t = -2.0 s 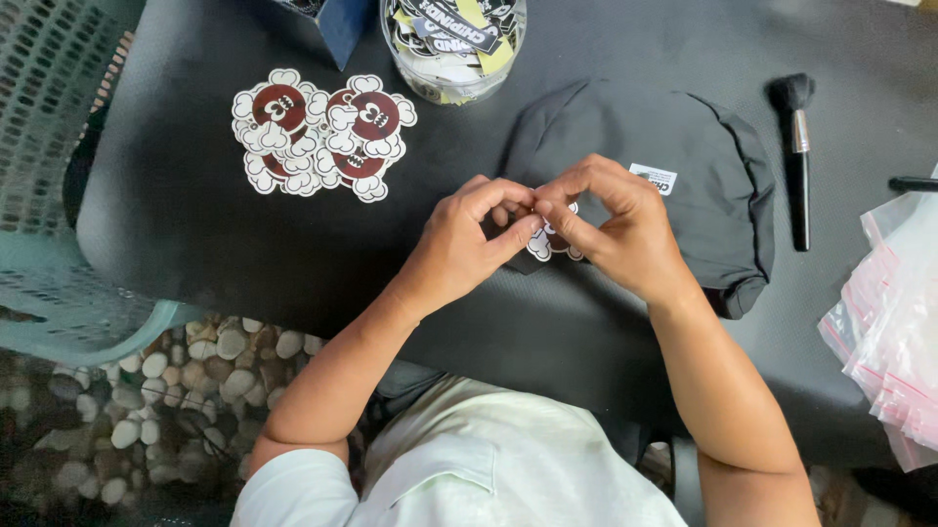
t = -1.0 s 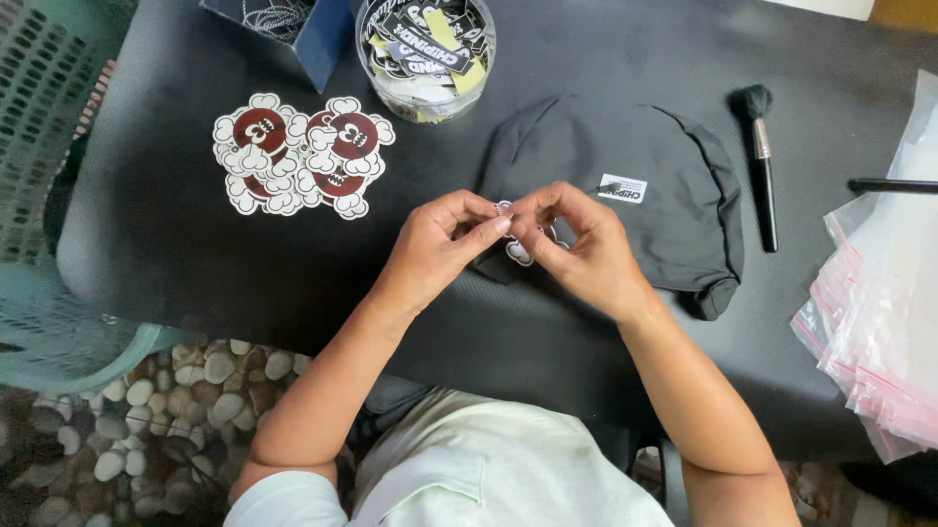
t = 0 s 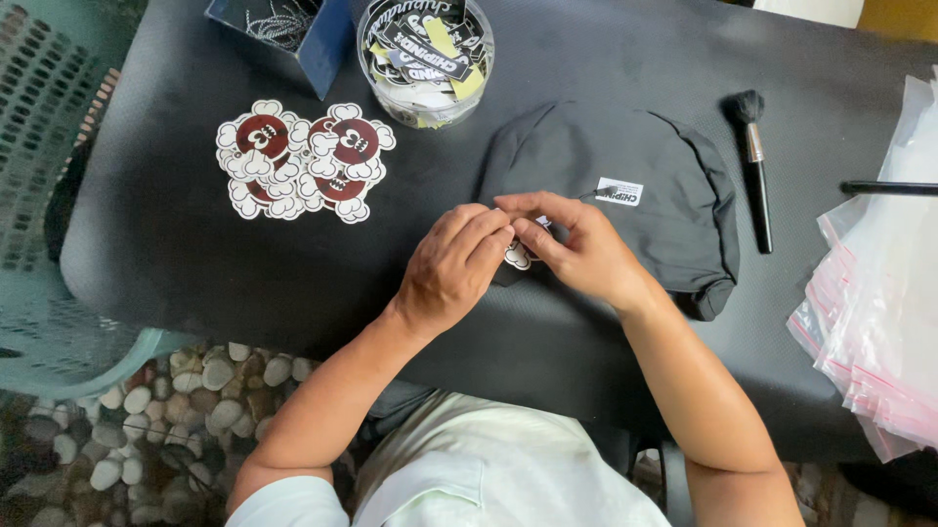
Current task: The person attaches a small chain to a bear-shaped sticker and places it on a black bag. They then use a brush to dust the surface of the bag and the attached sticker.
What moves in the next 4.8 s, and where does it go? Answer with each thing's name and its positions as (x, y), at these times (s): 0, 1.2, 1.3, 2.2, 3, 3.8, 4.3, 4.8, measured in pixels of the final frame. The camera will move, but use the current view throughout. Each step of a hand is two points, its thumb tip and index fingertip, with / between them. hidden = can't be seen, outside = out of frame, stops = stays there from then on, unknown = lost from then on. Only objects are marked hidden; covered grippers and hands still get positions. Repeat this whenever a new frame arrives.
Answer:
left hand: (508, 232)/(509, 236) (497, 221)/(500, 216) (494, 222)/(496, 217) (503, 225)/(498, 221) (499, 221)/(495, 218) stops
right hand: (518, 225)/(498, 210) (519, 219)/(508, 208) (518, 219)/(509, 209) (516, 221)/(508, 208) (517, 218)/(514, 205) (517, 220)/(518, 206) (512, 221)/(518, 210) (515, 220)/(511, 214)

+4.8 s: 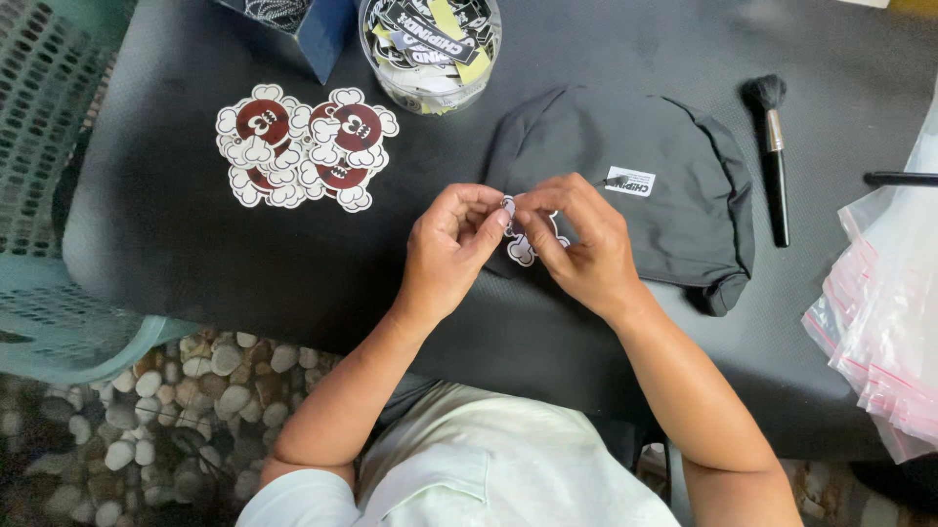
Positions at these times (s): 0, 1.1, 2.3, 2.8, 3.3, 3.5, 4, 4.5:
left hand: (504, 215)/(502, 200) (504, 223)/(488, 204) (507, 236)/(503, 214) (502, 236)/(506, 216) (502, 238)/(502, 222) (499, 234)/(500, 222) (500, 235)/(499, 224) (496, 232)/(492, 221)
right hand: (519, 209)/(515, 203) (520, 214)/(517, 210) (507, 226)/(505, 192) (504, 232)/(506, 202) (501, 231)/(507, 205) (509, 228)/(510, 212) (510, 226)/(505, 222) (506, 226)/(505, 223)

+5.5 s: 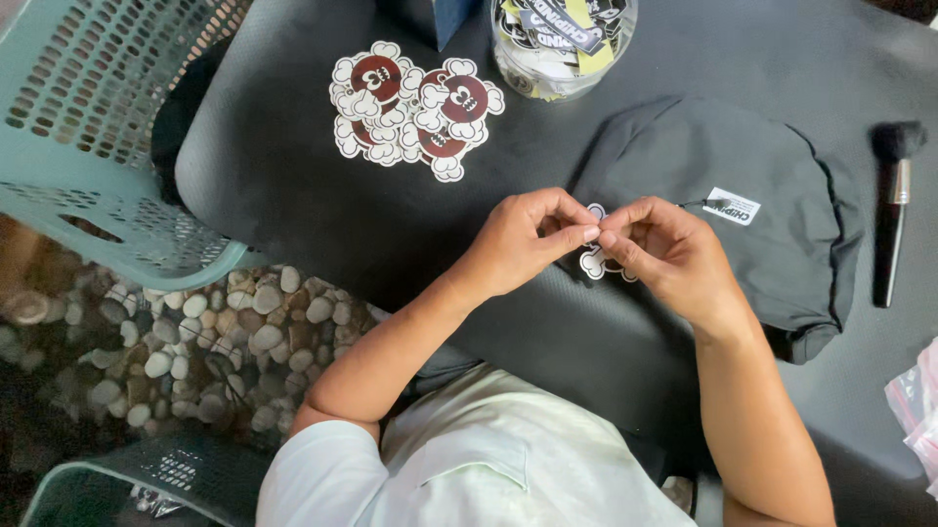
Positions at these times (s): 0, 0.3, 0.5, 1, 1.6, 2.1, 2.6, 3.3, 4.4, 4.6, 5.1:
right hand: (598, 245)/(600, 232) (593, 242)/(599, 228) (598, 233)/(602, 223) (597, 231)/(605, 226) (601, 227)/(609, 225) (599, 228)/(604, 225) (594, 236)/(597, 233) (589, 243)/(589, 238) (599, 236)/(603, 221) (600, 235)/(606, 218) (598, 225)/(597, 223)

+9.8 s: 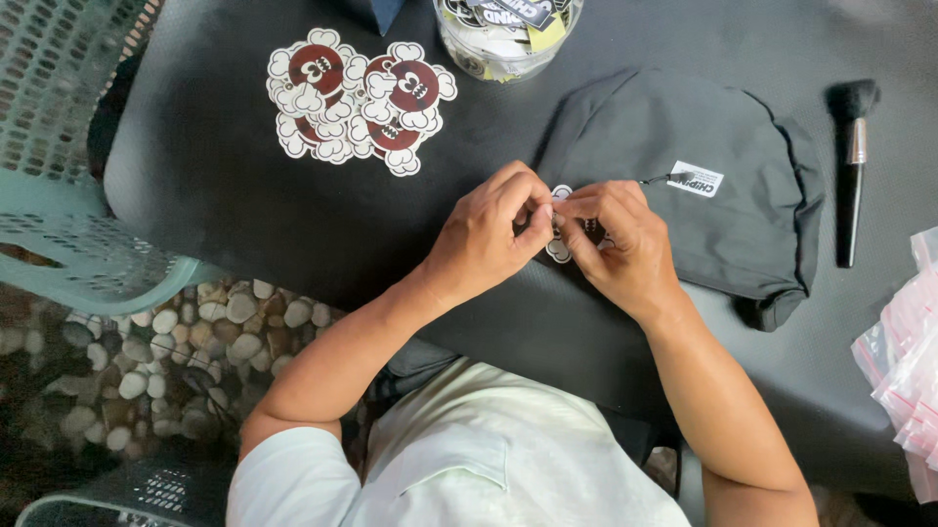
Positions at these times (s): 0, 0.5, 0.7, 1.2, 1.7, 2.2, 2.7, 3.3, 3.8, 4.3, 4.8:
red and white bear-shaped sticker: (583, 228) (582, 228) (585, 227) (586, 225) (583, 226) (582, 227) (583, 225) (586, 229) (598, 227) (618, 197) (618, 191)
small metal ball chain: (554, 214) (555, 211) (556, 211) (556, 213) (551, 210) (550, 210) (554, 214) (552, 215) (546, 217) (573, 226) (574, 225)
left hand: (550, 206)/(544, 210) (548, 206)/(543, 210) (547, 202)/(542, 207) (542, 200)/(536, 203) (535, 202)/(537, 206) (533, 203)/(537, 205) (540, 217)/(539, 203) (540, 225)/(545, 205) (542, 211)/(549, 202) (579, 231)/(569, 182) (593, 234)/(599, 178)
right hand: (556, 213)/(557, 212) (563, 208)/(562, 208) (567, 207)/(564, 203) (572, 207)/(571, 208) (568, 216)/(568, 219) (556, 220)/(557, 199) (561, 216)/(562, 204) (558, 217)/(559, 203) (597, 249)/(623, 190) (646, 142)/(678, 95) (861, 215)/(878, 220)

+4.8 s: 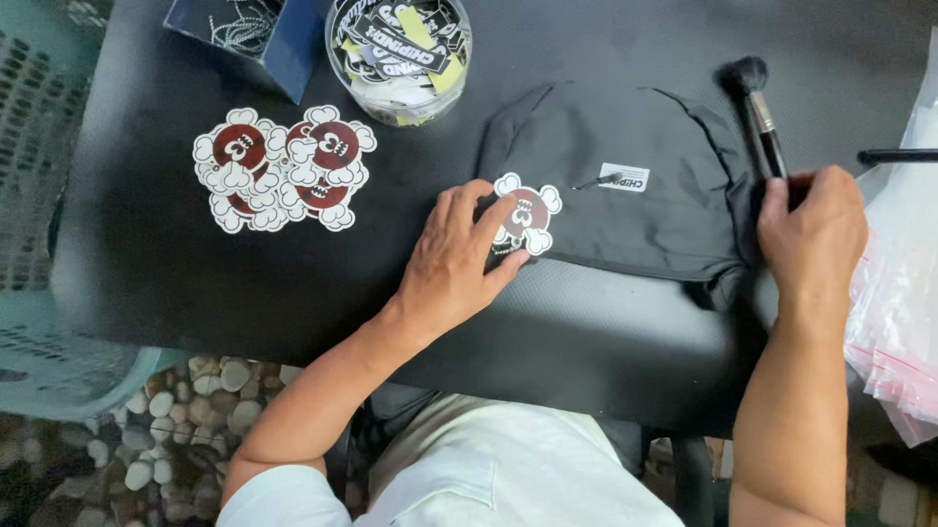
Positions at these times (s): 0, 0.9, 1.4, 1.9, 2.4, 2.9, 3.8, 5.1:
black makeup brush: (768, 139) (671, 247) (716, 172) (779, 181) (652, 137) (639, 219) hidden (776, 73)
left hand: (523, 253)/(514, 202) (552, 263)/(518, 181) (554, 206)/(562, 207) (554, 185)/(568, 219) (530, 173)/(522, 149) (537, 289)/(529, 219) (524, 268)/(518, 214) (535, 242)/(522, 218)
right hand: (780, 183)/(796, 185) (720, 277)/(708, 259) (763, 198)/(763, 193) (895, 147)/(863, 170) (698, 142)/(692, 137) (712, 223)/(691, 221) (702, 335)/(735, 268) outside/(923, 49)

